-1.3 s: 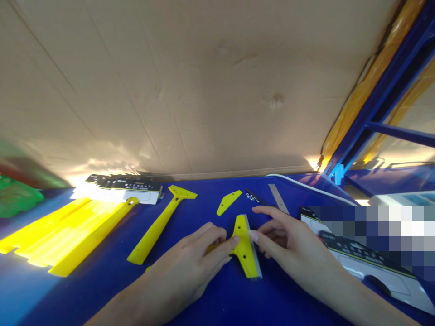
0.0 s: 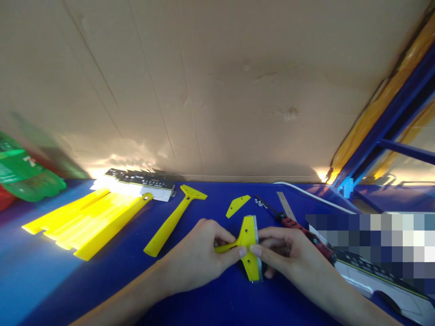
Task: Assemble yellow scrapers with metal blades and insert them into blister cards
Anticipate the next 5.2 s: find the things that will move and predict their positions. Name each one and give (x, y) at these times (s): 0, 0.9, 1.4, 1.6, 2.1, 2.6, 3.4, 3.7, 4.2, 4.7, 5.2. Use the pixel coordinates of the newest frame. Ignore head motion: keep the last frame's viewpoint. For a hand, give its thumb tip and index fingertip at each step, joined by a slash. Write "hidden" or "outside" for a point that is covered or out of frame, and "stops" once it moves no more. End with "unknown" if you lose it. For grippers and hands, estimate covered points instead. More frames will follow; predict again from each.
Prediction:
red and black screwdriver: (289, 223) (289, 223) (289, 223) (289, 223) hidden hidden hidden hidden hidden (281, 211) (299, 212)
right hand: (247, 244)/(247, 248) (269, 217)/(263, 219) (261, 220)/(258, 228) (250, 226)/(246, 231) (257, 236)/(242, 233) (266, 235)/(239, 232) (277, 212)/(259, 203) (274, 211)/(263, 204) (270, 211)/(258, 197) (280, 212)/(261, 191) (286, 202)/(273, 189)

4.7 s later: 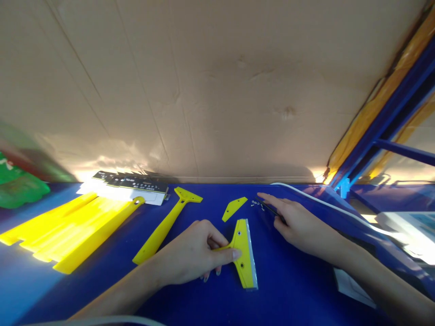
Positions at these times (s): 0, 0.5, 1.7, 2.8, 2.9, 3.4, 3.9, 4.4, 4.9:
red and black screwdriver: (279, 215) (297, 216) hidden (320, 255) stops
small metal nut: (239, 234) (240, 234) (240, 233) (240, 232) (239, 232) (239, 232) (242, 232) (241, 229) (236, 222)
left hand: (242, 255)/(224, 273) (242, 253)/(225, 273) (242, 252)/(227, 273) (244, 249)/(227, 272) (244, 251)/(226, 273) (244, 249)/(226, 270) (246, 250)/(226, 270) (248, 247)/(228, 267) (246, 239)/(226, 262)
right hand: (278, 214)/(258, 193) (283, 204)/(270, 190) (272, 220)/(256, 202) (278, 212)/(252, 197) (277, 215)/(249, 199) (277, 214)/(259, 210) (266, 217)/(263, 220) (265, 221)/(265, 230) (250, 248)/(249, 255)

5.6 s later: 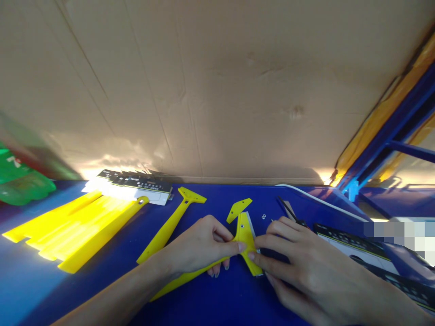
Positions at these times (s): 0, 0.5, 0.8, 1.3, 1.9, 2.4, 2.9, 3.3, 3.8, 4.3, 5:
yellow scraper with metal blade: (230, 253) (235, 245) (238, 250) (239, 247) (243, 246) (243, 245) (238, 239) (235, 240) (238, 245) (239, 248) (236, 245)
small metal nut: (243, 226) (250, 229) (255, 233) (259, 226) hidden hidden hidden hidden hidden hidden hidden
small metal nut: hidden (254, 263) (259, 266) (263, 256) hidden hidden hidden hidden hidden hidden hidden
small metal screw: hidden hidden hidden hidden hidden hidden hidden (278, 228) (261, 234) stops
left hand: (250, 246)/(233, 266) (253, 250)/(237, 270) (257, 250)/(241, 271) (243, 266)/(248, 231) (216, 255)/(263, 261) (213, 259)/(260, 259) (248, 247)/(250, 224) (238, 243)/(238, 219) (245, 249)/(244, 224) (242, 256)/(244, 226) (243, 247)/(240, 222)
right hand: (267, 273)/(251, 267) (256, 230)/(256, 218) (254, 248)/(260, 250) (256, 235)/(266, 242) (259, 237)/(267, 241) (259, 240)/(263, 239) (289, 216)/(285, 222) (284, 228)/(282, 236) (266, 232)/(263, 244) (267, 234)/(272, 228) (284, 220)/(276, 219)

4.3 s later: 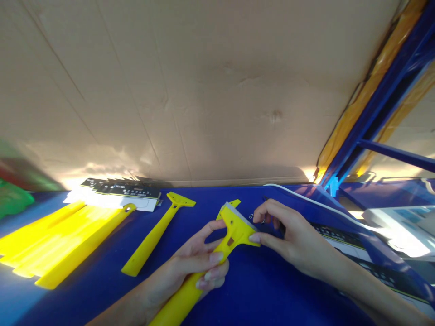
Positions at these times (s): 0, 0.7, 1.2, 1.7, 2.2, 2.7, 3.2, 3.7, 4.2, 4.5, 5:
yellow scraper with metal blade: (223, 249) (221, 246) (223, 246) (222, 247) (224, 247) (225, 250) (226, 254) (218, 241) (218, 238) stops
red and black screwdriver: hidden hidden hidden hidden hidden hidden hidden (291, 228) (289, 211) (287, 198) (283, 212)
small metal screw: (246, 233) (245, 231) (247, 233) (247, 233) (247, 234) (249, 239) (251, 244) (241, 227) (240, 223) stops
small metal screw: hidden hidden hidden (266, 221) (241, 219) (235, 224) (231, 219) (227, 215) (225, 213) stops
left hand: (224, 256)/(229, 227) (226, 247)/(226, 224) (228, 250)/(229, 225) (228, 249)/(228, 225) (232, 249)/(232, 225) (233, 255)/(234, 228) (233, 260)/(237, 231) (225, 244)/(224, 220) (223, 241)/(222, 217) stops
right hand: (252, 233)/(256, 227) (270, 219)/(263, 218) (270, 220)/(267, 223) (269, 218)/(267, 225) (248, 217)/(246, 227) (242, 220)/(240, 231) (240, 223)/(247, 212) (278, 221)/(289, 221) unknown

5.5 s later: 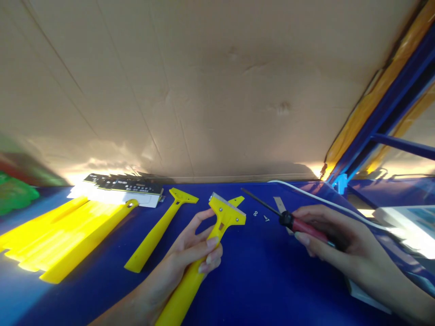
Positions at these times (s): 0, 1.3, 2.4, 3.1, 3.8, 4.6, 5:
yellow scraper with metal blade: (214, 235) (210, 238) (210, 245) stops
red and black screwdriver: (294, 223) (293, 241) (288, 227) stops
small metal screw: (237, 219) (232, 222) (231, 225) stops
left hand: (220, 239)/(217, 215) (217, 240)/(216, 217) (220, 246)/(215, 220) (223, 247)/(214, 219) stops
right hand: (296, 231)/(293, 219) (300, 251)/(289, 234) (315, 224)/(308, 213) (311, 219)/(302, 214) (315, 227)/(308, 210) (315, 219)/(304, 202) (315, 216)/(306, 203)

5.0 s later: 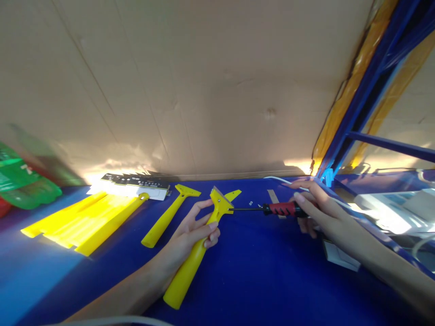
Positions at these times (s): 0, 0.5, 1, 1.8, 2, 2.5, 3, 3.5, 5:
right hand: (293, 194)/(290, 189) (291, 196)/(287, 187) (291, 195)/(288, 190) (290, 196)/(292, 196) (291, 193)/(289, 194) (291, 197)/(289, 192) (289, 201)/(285, 196) (287, 202)/(283, 202) (281, 215)/(277, 208)

